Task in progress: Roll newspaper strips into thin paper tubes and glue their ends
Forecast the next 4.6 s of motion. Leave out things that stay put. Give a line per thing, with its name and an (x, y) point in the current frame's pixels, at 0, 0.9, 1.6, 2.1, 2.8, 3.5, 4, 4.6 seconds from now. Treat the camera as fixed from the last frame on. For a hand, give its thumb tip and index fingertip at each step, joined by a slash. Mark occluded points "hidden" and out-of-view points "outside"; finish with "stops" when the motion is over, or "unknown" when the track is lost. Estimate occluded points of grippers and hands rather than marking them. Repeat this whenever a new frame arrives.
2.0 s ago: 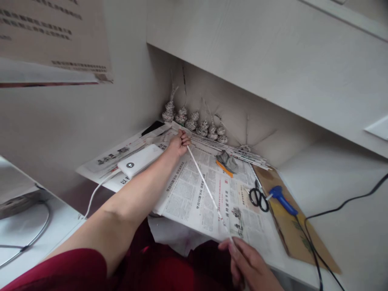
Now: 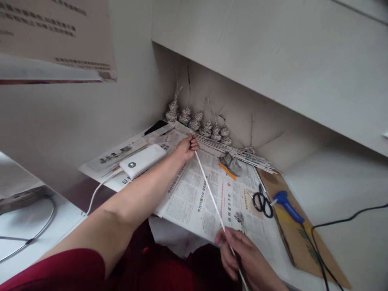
thin rolled newspaper tube: (217, 210) (216, 204) (214, 205) (216, 199) (220, 197) (223, 198) (224, 198) (223, 204)
left hand: (191, 134)/(192, 137) (196, 135)/(196, 140) (203, 140)/(202, 143) (201, 141)/(201, 145) (208, 144)/(210, 147) (211, 151)/(212, 150) stops
right hand: (226, 227)/(221, 241) (221, 208)/(218, 221) (217, 202)/(216, 216) (216, 194)/(214, 206) (220, 193)/(217, 203) (223, 196)/(220, 204) (222, 194)/(220, 203) (222, 189)/(219, 199)

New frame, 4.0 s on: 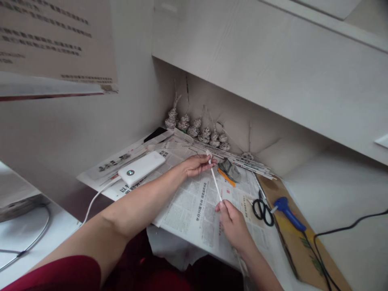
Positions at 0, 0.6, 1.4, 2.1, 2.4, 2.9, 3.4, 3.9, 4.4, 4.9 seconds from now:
thin rolled newspaper tube: (223, 206) (222, 212) (221, 206) (223, 208) (231, 208) (227, 211) (227, 210) (230, 209) (228, 219) (228, 217)
right hand: (221, 203)/(219, 212) (221, 198)/(218, 207) (146, 211)/(152, 175) (176, 202)/(179, 183) (225, 202)/(226, 202) (223, 208)/(223, 215) (224, 207)/(223, 214) (226, 212)/(228, 220) (231, 217)/(226, 229) (230, 217)/(226, 231)

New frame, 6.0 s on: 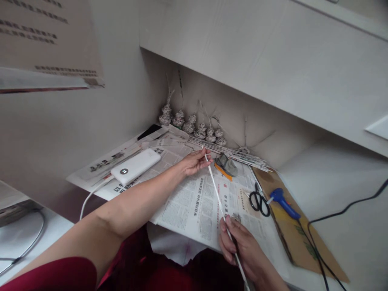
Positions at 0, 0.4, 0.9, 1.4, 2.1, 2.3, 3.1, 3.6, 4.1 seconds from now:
left hand: (204, 150)/(209, 152) (207, 153)/(211, 154) (208, 155)/(212, 157) (209, 157)/(212, 159) (212, 160)/(213, 160) (212, 160)/(212, 160) (212, 159)/(214, 161) (210, 158)/(212, 158) (209, 157)/(212, 158)
right hand: (229, 215)/(221, 229) (223, 200)/(221, 211) (218, 185)/(216, 195) (215, 180)/(213, 190) (218, 184)/(212, 193) (215, 180)/(210, 188) (213, 183)/(210, 190) (214, 184)/(209, 192) (216, 182)/(213, 191)

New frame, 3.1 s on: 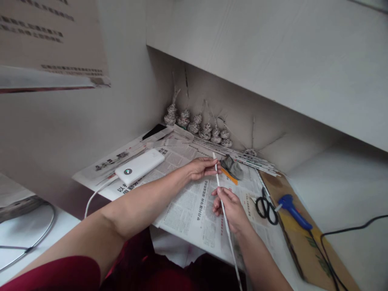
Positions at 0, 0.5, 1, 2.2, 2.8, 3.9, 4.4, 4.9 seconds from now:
left hand: (217, 161)/(219, 163) (215, 160)/(218, 161) (214, 159)/(218, 160) (212, 156)/(214, 157) stops
right hand: (218, 187)/(214, 194) (218, 188)/(213, 196) (221, 186)/(217, 195) (220, 194)/(214, 200) (223, 202)/(220, 208) (226, 208)/(225, 216) (226, 207)/(222, 217) (225, 204)/(220, 211)

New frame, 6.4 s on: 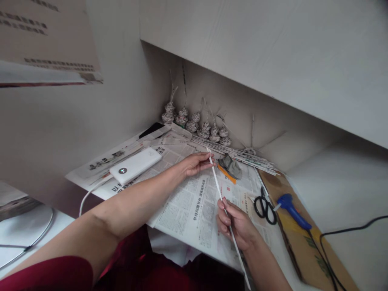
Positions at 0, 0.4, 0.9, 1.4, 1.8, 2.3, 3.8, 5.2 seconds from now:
thin rolled newspaper tube: (226, 212) (225, 211) (224, 214) (225, 223) stops
blue hot glue gun: (292, 209) (292, 209) (292, 209) (288, 204) (289, 205) hidden (233, 181) (234, 182)
left hand: (210, 155)/(212, 156) (209, 157)/(214, 157) (210, 158)/(212, 157) (213, 160)/(212, 160) (215, 163)/(215, 160) (220, 167)/(219, 163) (221, 168)/(221, 161) (221, 168)/(221, 161)
right hand: (224, 198)/(222, 208) (223, 198)/(221, 209) (223, 199)/(220, 211) (279, 207)/(281, 205) (292, 212)/(295, 204) unknown

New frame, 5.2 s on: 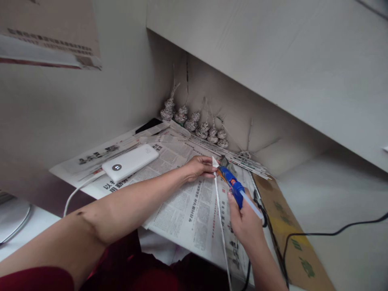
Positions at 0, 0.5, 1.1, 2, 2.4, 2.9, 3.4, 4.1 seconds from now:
blue hot glue gun: (235, 187) (231, 186) (253, 199) (287, 220) stops
left hand: (219, 170)/(220, 163) (219, 171)/(220, 163) (219, 170)/(218, 167) (216, 165)/(216, 164) (216, 166)/(217, 165) (215, 165)/(216, 162) (214, 161)/(214, 161) (212, 158)/(211, 158)

